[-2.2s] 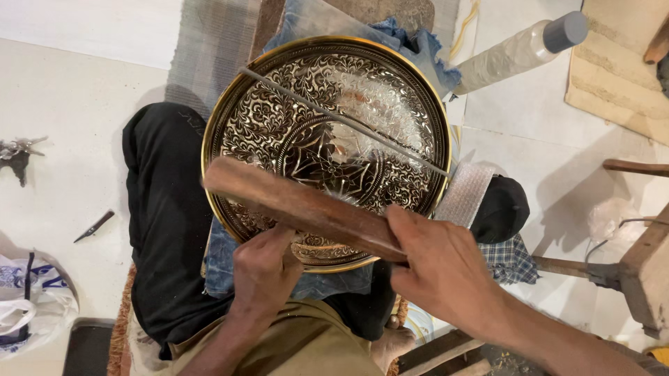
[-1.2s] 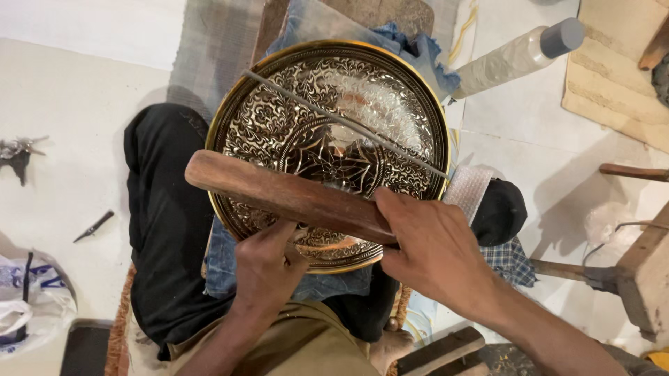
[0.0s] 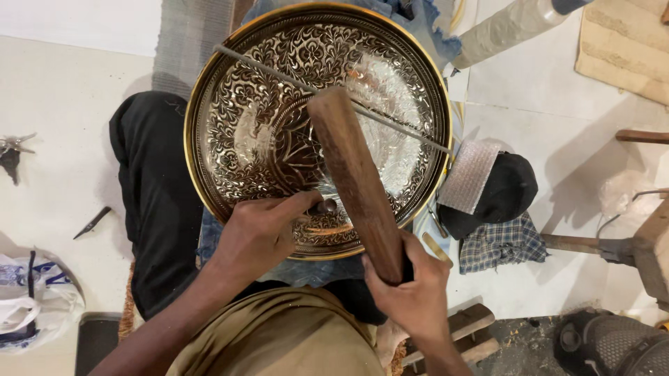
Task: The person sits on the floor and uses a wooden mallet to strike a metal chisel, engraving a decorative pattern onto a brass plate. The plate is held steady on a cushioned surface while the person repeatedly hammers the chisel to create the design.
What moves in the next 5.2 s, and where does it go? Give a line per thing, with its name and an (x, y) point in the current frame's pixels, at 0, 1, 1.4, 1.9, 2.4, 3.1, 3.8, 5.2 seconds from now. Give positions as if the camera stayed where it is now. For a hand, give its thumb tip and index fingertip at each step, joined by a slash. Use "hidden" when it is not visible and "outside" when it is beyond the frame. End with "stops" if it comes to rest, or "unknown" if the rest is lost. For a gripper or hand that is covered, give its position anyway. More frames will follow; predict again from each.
wooden mallet: (359, 186) (336, 147) (354, 144) (331, 177) (370, 152) (372, 151) (315, 178) (466, 178)
metal chisel: (322, 207) (326, 204) (325, 204) (318, 206) (328, 205) (331, 204) (312, 208) (342, 211)
left hand: (287, 223)/(314, 192) (289, 226)/(316, 196) (291, 228)/(319, 192) (291, 227)/(321, 191) (292, 220)/(323, 191) (293, 220)/(324, 191) (293, 224)/(321, 188) (306, 206)/(347, 197)
right hand: (368, 259)/(388, 232) (392, 260)/(397, 225) (399, 262)/(407, 220) (395, 256)/(404, 217) (394, 250)/(406, 217) (387, 246)/(401, 222) (387, 245)/(393, 206) (392, 252)/(409, 232)

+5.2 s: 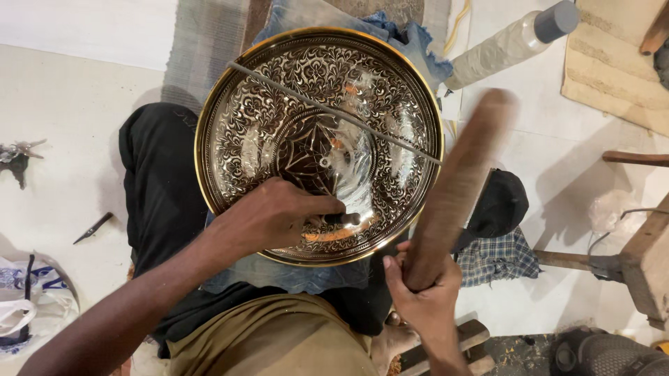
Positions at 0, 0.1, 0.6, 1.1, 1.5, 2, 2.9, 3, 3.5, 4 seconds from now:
wooden mallet: (458, 190) (354, 202) (387, 185) (410, 197) (422, 204) (369, 211) (402, 210) (408, 213) (377, 218) (396, 226)
metal chisel: (340, 219) (331, 219) (341, 219) (341, 221) (342, 222) (334, 222) (353, 225) (350, 222) (341, 223) (344, 224)
left hand: (305, 214)/(345, 206) (298, 220)/(340, 208) (307, 227)/(343, 208) (305, 226)/(342, 208) (312, 227)/(344, 210) (301, 223)/(343, 209) (305, 217)/(350, 213) (303, 218)/(349, 210) (301, 222)/(345, 211) (295, 224)/(340, 211)
right hand: (387, 260)/(403, 241) (391, 261)/(400, 242) (389, 255)/(401, 234) (389, 267)/(402, 248) (386, 267)/(399, 247) (385, 267)/(396, 253) (383, 274)/(396, 255) (377, 278)/(390, 258) (390, 275)/(401, 261) (383, 280)/(395, 262)

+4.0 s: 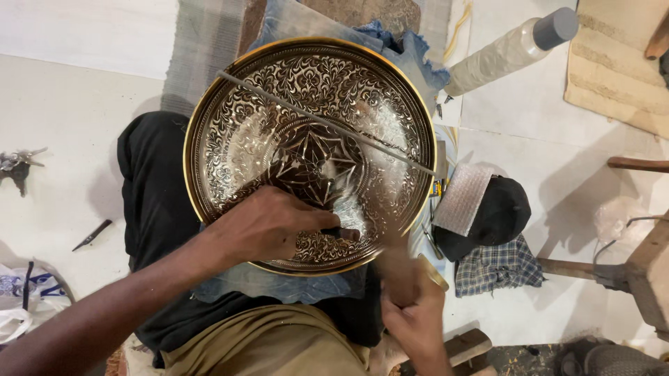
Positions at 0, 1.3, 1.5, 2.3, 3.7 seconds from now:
wooden mallet: (394, 235) (465, 188) (450, 197) (439, 204) (361, 195)
metal chisel: (341, 233) (198, 98) (203, 138) (246, 218) (284, 227)
left hand: (291, 233)/(337, 220) (218, 112)/(210, 88) (224, 148)/(222, 128) (250, 221)/(258, 210) (271, 247)/(284, 214)
right hand: (381, 290)/(393, 271) (389, 241)/(404, 229) (380, 247)/(396, 235) (376, 252)/(389, 243) (364, 271)/(380, 243)

